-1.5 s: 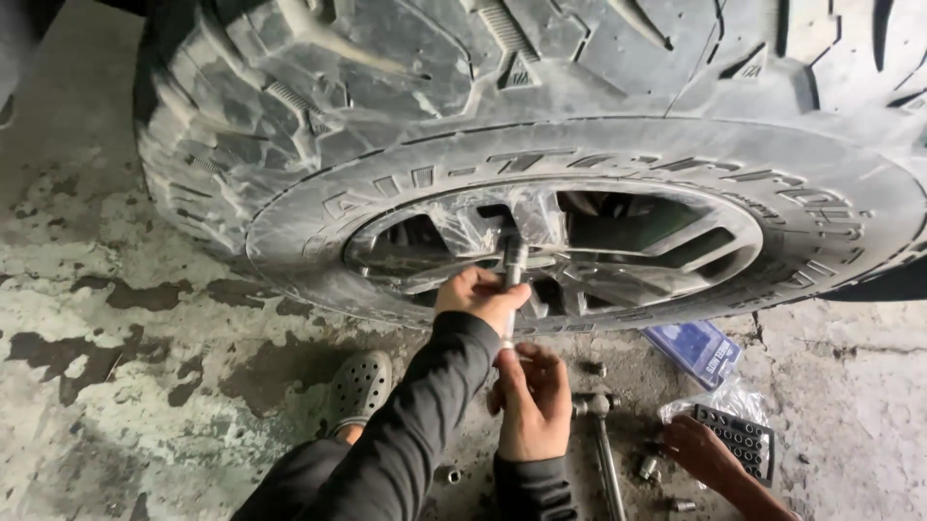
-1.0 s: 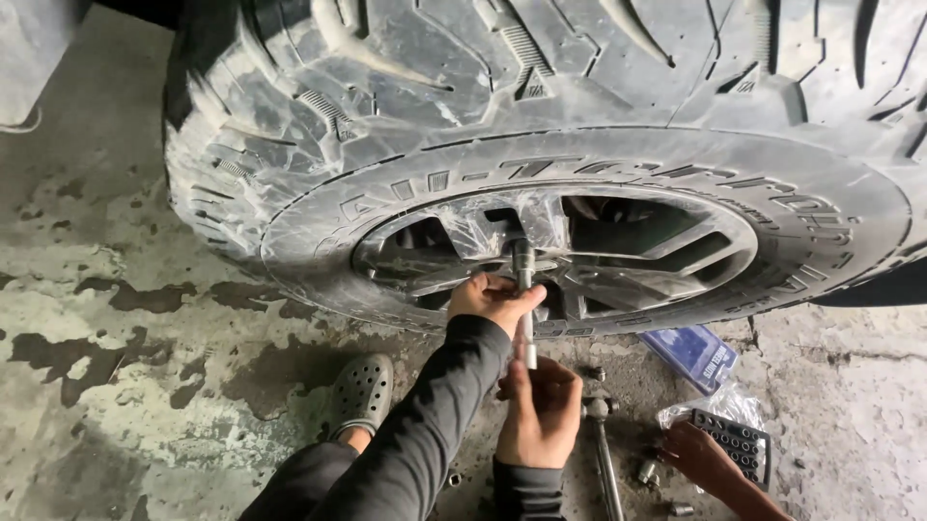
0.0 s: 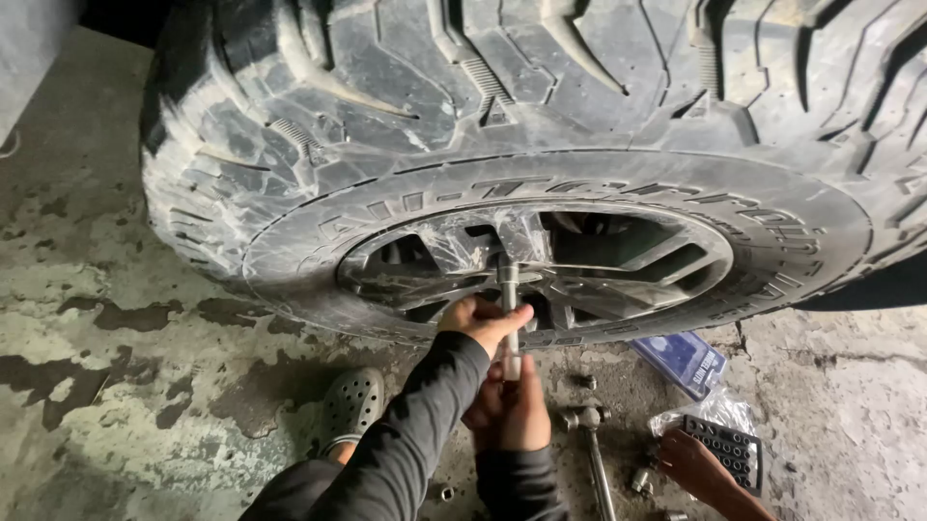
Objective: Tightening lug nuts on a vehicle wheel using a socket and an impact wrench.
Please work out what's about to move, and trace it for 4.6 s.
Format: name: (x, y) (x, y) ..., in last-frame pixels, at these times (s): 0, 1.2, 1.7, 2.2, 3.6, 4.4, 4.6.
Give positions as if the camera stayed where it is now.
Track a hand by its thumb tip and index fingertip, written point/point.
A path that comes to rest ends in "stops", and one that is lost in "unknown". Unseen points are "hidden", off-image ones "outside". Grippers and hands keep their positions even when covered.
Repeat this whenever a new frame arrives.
long chrome socket extension: (510, 321) (506, 311) (509, 316) (509, 316) (419, 407) (414, 420) (413, 420)
left hand: (522, 311)/(503, 315) (457, 320)/(444, 339) (456, 318)/(451, 325) (461, 294)/(455, 306) (441, 335)/(422, 308) (443, 355)/(426, 316) (441, 356)/(421, 315)
right hand: (528, 356)/(494, 375) (492, 321)/(504, 325) (556, 340)/(489, 340) (578, 312)/(495, 323) (523, 266)/(493, 274) (514, 255)/(497, 272) (507, 257)/(494, 267)

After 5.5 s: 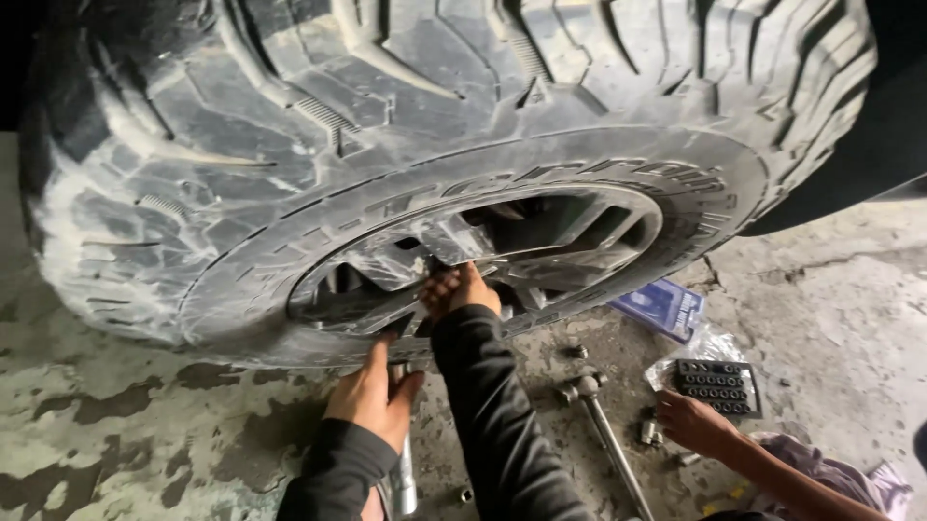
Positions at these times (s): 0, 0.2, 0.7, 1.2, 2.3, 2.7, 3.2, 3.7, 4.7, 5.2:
long chrome socket extension: (403, 439) (403, 440) (406, 425) (427, 429) (417, 370) (418, 374) (414, 374) (419, 369) (425, 374) (434, 373)
chrome lug nut: (439, 269) (448, 272) (492, 419) (527, 452) stops
dark metal lug nut: hidden hidden hidden hidden (472, 263) (469, 270) (464, 274) (475, 277) (497, 284) hidden
left hand: (420, 375)/(394, 333) (422, 374)/(393, 331) (427, 371)/(397, 325) (439, 377)/(413, 332) (431, 368)/(399, 318) (432, 374)/(397, 325) (430, 377)/(397, 326) (434, 373)/(402, 324) (444, 373)/(417, 320) (451, 367)/(425, 313)
right hand: (603, 338)/(593, 349) (688, 389)/(684, 395) (681, 392)/(683, 383) (631, 409)/(638, 373) (473, 271)/(487, 266) (476, 272)/(489, 269) (476, 270)/(473, 273) (489, 267)/(492, 274) (480, 269)/(489, 275) (492, 271)/(474, 282)

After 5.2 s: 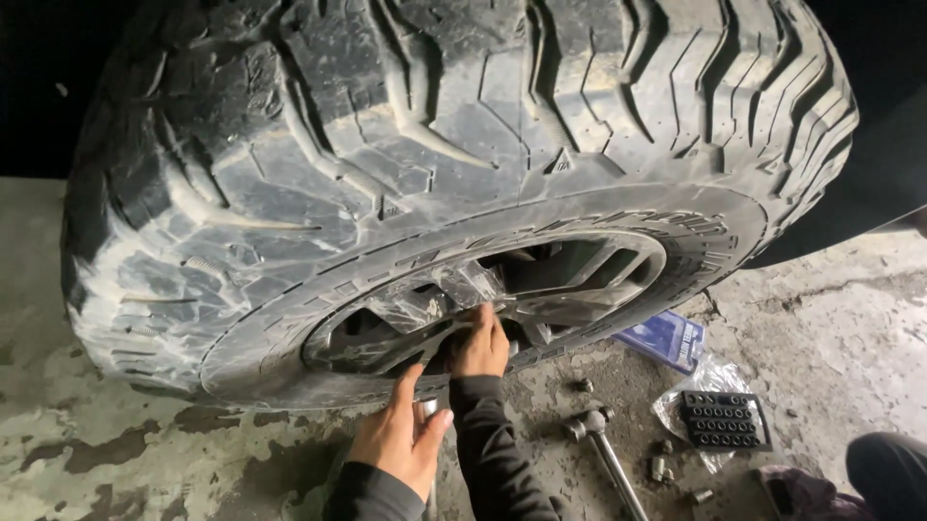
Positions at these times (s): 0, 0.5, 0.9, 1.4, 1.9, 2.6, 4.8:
long chrome socket extension: (427, 417) (466, 411) (470, 351) (474, 362) (472, 360) (472, 359) (480, 360)
left hand: (445, 411)/(418, 355) (474, 381)/(449, 365) (467, 370)/(454, 355) (450, 350)/(456, 341) (450, 343)/(458, 339) (477, 361)/(483, 356) (490, 356)/(481, 360)
right hand: (483, 306)/(466, 317) (479, 444)/(472, 428) (477, 367)/(482, 363) (490, 348)/(473, 354) (480, 403)/(492, 391) (496, 397)/(465, 426) unknown

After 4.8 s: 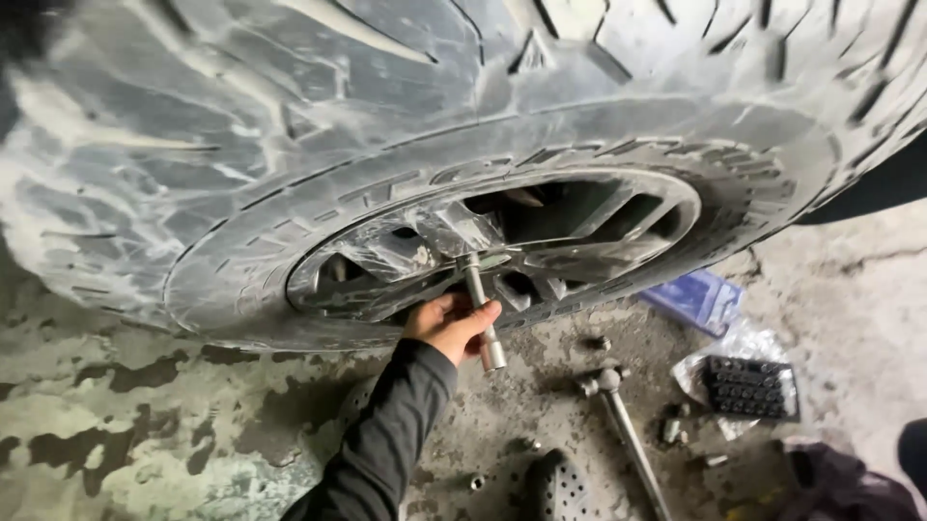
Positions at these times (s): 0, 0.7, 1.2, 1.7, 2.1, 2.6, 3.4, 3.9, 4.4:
long chrome socket extension: (482, 311) (468, 317) (472, 318) stops
yellow impact wrench: hidden hidden (506, 470) (487, 466) (482, 468) (489, 461) (499, 462) (491, 461) (490, 456)
left hand: (492, 307)/(484, 312) (468, 290)/(471, 297) (472, 291)/(475, 301) (468, 294)/(476, 311) (463, 292)/(476, 315) (481, 292)/(479, 307) stops

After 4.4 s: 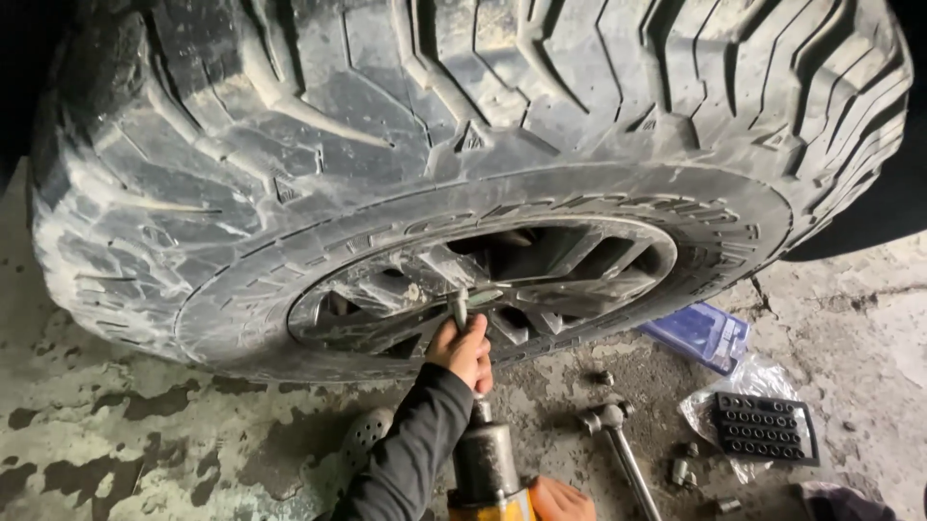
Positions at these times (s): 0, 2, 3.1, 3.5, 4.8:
long chrome socket extension: (471, 350) (479, 415) (534, 341) (539, 344) (515, 341)
yellow impact wrench: (488, 482) hidden (536, 497) (554, 485) (550, 496)
left hand: (483, 314)/(480, 326) (473, 398)/(489, 423) (539, 336)/(544, 365) (569, 355)/(568, 368) (569, 401)/(567, 403)

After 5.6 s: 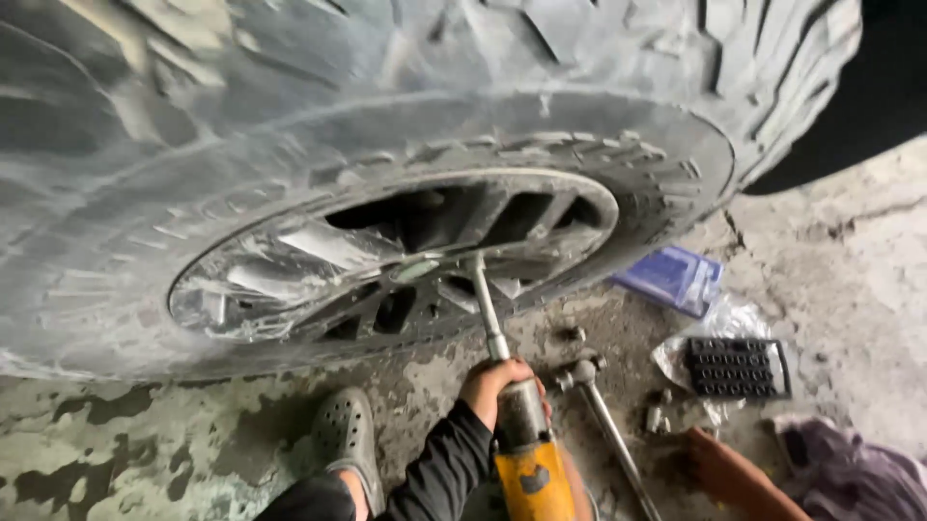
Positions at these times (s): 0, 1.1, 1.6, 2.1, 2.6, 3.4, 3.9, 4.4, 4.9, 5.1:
long chrome socket extension: (487, 308) (484, 299) (488, 299) (484, 298) (483, 301) (488, 320) (437, 422) (303, 482) (297, 462) (372, 421)
yellow impact wrench: (530, 456) (534, 449) (531, 449) (527, 446) (525, 448) (509, 442) (450, 473) (411, 493) (409, 491) (435, 497)
left hand: (523, 361)/(527, 370) (526, 363)/(527, 373) (527, 366)/(527, 373) (524, 366)/(526, 372) (523, 370)/(526, 375) (464, 260)/(495, 259) (419, 347)/(444, 351) (256, 403)/(302, 402) (272, 388)/(299, 380) (353, 358)/(374, 358)
right hand: (731, 485)/(715, 468) (712, 481)/(710, 468) (714, 481)/(713, 467) (733, 459)/(723, 451) (767, 381)/(737, 369) (750, 343)/(738, 343) (758, 357)/(748, 348) (768, 376)/(754, 357) (756, 386)/(745, 370) (505, 505)/(505, 488)

